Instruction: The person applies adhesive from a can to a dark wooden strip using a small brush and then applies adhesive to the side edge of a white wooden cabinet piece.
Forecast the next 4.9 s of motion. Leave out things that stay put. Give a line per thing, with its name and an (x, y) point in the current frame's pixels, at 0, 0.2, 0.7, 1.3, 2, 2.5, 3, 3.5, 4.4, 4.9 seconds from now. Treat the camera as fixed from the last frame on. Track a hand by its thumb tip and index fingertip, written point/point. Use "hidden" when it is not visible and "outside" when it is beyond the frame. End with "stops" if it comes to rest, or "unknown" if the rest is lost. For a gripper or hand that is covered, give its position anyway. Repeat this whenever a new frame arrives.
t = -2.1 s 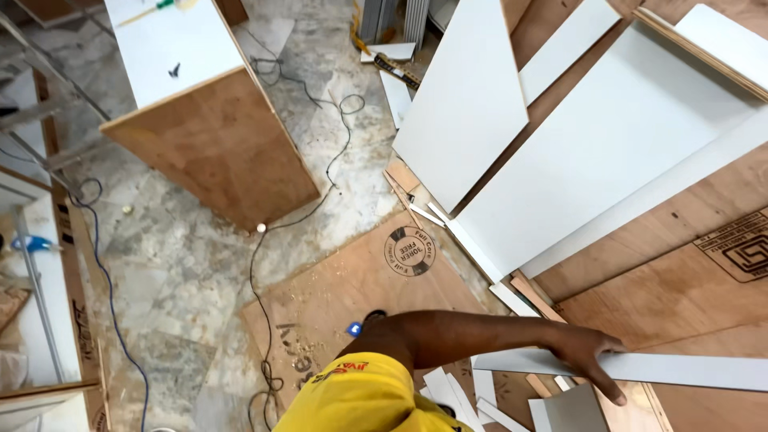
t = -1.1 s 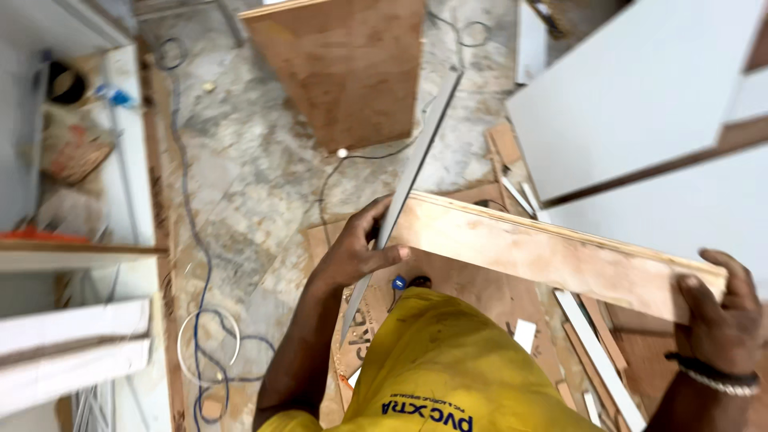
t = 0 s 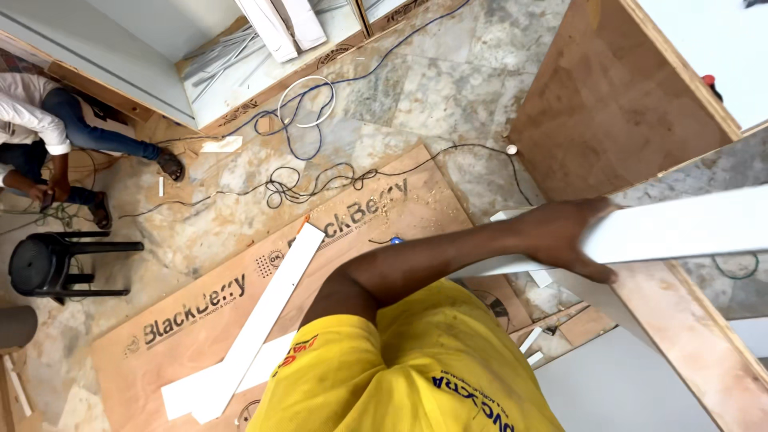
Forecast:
white laminate strip: (648, 234) (729, 245) (706, 197) (636, 122) (677, 135) outside outside outside outside outside
white cabinet panel with plywood ends: (672, 330) (723, 352) (723, 336) (763, 215) outside outside outside outside outside outside
left hand: (608, 282)/(618, 211) (668, 284)/(689, 205) (627, 218)/(672, 153) (585, 156)/(612, 105) (722, 203)/(687, 145) outside outside outside outside outside
right hand: (748, 354)/outside outside outside outside outside outside outside outside outside outside

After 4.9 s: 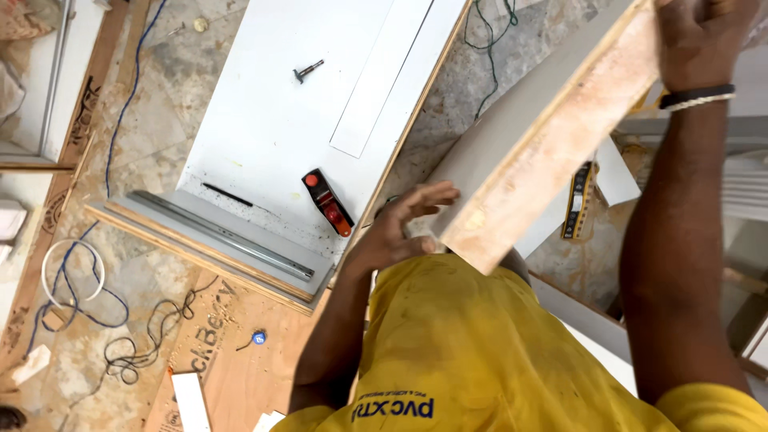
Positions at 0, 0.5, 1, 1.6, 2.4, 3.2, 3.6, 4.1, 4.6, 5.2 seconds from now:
white cabinet panel with plywood ends: (540, 138) (462, 94) (481, 133) (544, 102) (426, 126) (327, 141) (317, 110) (311, 96) (317, 101) (311, 91)
left hand: (440, 245)/(446, 181) (519, 181)/(452, 107) (583, 183)/(558, 115) (590, 182)/(555, 112) (276, 339)/(229, 305) (214, 341)/(214, 338) (193, 300)/(192, 299) (218, 340)/(197, 324) (207, 327)/(173, 303) (146, 243)/(138, 233)
right hand: (670, 6)/(672, 5) outside (476, 170)/(460, 178) (444, 211)/(430, 220) (535, 173)/(509, 155) (404, 99)/(411, 104) (381, 101)/(395, 126) (354, 154)/(368, 147) (273, 358)/(245, 299) (281, 334)/(255, 294)

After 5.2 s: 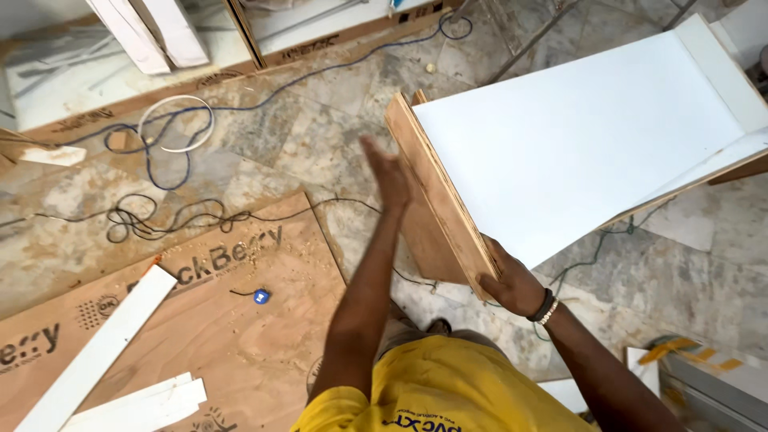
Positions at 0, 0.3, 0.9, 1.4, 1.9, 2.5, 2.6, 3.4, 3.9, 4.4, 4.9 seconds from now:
white cabinet panel with plywood ends: (570, 150) (569, 152) (570, 150) (532, 121) stops
thin wooden applicator stick: hidden hidden hidden hidden hidden hidden hidden hidden outside outside (371, 2)
left hand: (400, 141)/(382, 132) (461, 235)/(455, 221) (329, 237)/(346, 235) (270, 158)/(318, 155) (198, 60)/(234, 71) outside outside outside outside outside (316, 5)/(393, 4)
right hand: (478, 275)/(480, 231) (477, 272)/(478, 229) (460, 241)/(483, 203) (209, 174)/(214, 129) (244, 60)/(242, 62) (284, 10)/(281, 22) (282, 9)/(277, 18) (237, 4)/(226, 6) outside outside (319, 60)/(326, 71)

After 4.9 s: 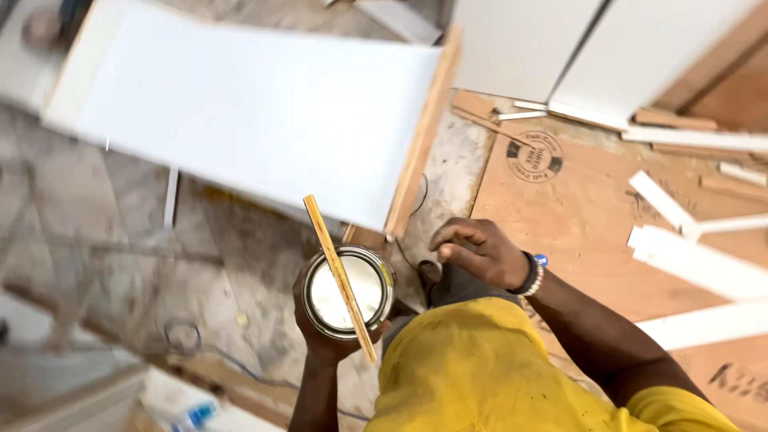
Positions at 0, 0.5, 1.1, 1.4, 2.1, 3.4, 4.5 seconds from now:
red adhesive can: (348, 292) (542, 136) (645, 18) outside outside outside hidden
round metal can lid: (347, 292) (547, 130) (658, 5) outside outside outside hidden
thin wooden applicator stick: (340, 278) (504, 152) (603, 47) (590, 17) outside outside (246, 20)
left hand: (387, 318)/(323, 260) (532, 194)/(482, 130) (616, 97)/(580, 32) (607, 61)/(567, 6) (535, 6)/outside (394, 2)/(358, 29) (336, 63)/(331, 98)
right hand: (440, 252)/(433, 252) (564, 141)/(553, 159) (673, 17)/(668, 6) (638, 25)/(646, 29) outside outside (276, 26)/(280, 28)

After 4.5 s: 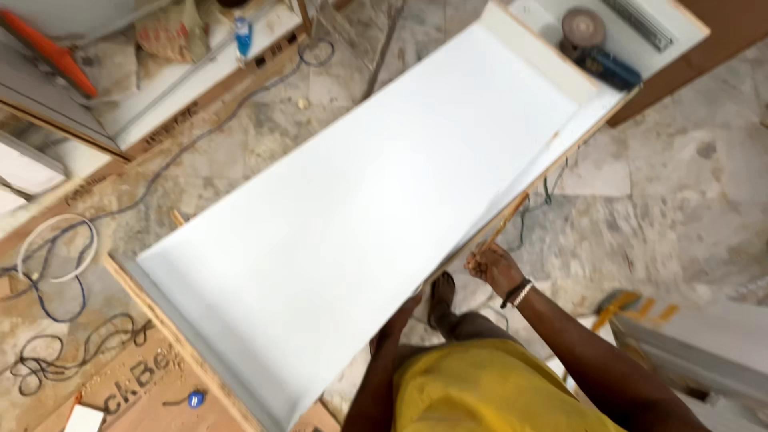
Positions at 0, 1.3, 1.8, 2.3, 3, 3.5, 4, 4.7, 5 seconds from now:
white cabinet panel with plywood ends: (366, 210) (391, 194) (385, 163) (383, 191) (376, 186) stops
thin wooden applicator stick: (499, 226) (498, 168) (481, 151) (486, 160) (437, 248) (454, 243) (415, 230) (384, 258) (381, 270)
left hand: (424, 298)/(396, 275) (339, 316)/(338, 314) (337, 296)/(333, 290) (334, 289)/(334, 287) (364, 299)/(370, 289) (426, 286)/(383, 263) (427, 279)/(382, 260) (429, 280)/(376, 270) (428, 283)/(384, 269)
right hand: (482, 254)/(480, 257) (472, 177)/(468, 181) (460, 158)/(461, 164) (466, 186)/(466, 185) (460, 269)/(461, 269) (450, 278)/(452, 276) (421, 269)/(422, 246) (415, 292)/(404, 242) (419, 299)/(410, 245)

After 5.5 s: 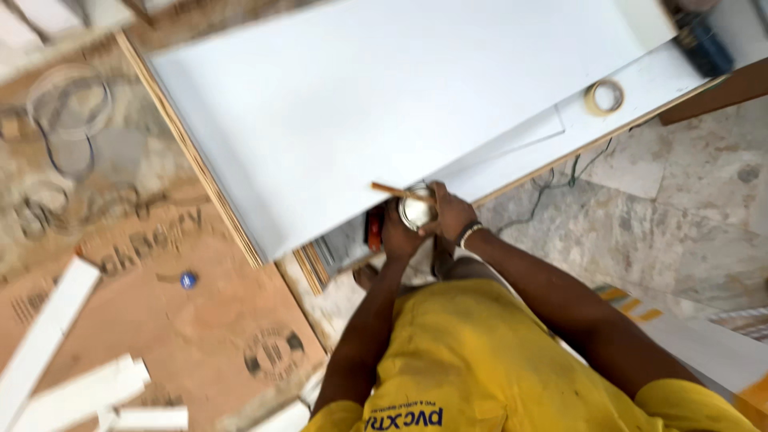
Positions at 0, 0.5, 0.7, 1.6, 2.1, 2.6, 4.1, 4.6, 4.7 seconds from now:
round metal can lid: (418, 208) (417, 207) (418, 208) (430, 223) (439, 239) stops
thin wooden applicator stick: (401, 193) (398, 191) (397, 192) (419, 241) (442, 273) (443, 291) (505, 142) (495, 141) (496, 152)
left hand: (432, 224)/(398, 192) (438, 226)/(407, 189) (440, 226)/(405, 192) (441, 217)/(402, 194) (433, 222)/(398, 200) (408, 249)/(416, 246) (394, 271)/(421, 258) (470, 248)/(484, 248) (470, 241)/(487, 242)
right hand: (420, 231)/(434, 184) (425, 226)/(435, 185) (424, 225)/(432, 183) (440, 234)/(443, 208) (452, 254)/(456, 243) (456, 266)/(455, 255) (521, 148)/(517, 142) (510, 162)/(506, 128) (516, 162)/(507, 135)

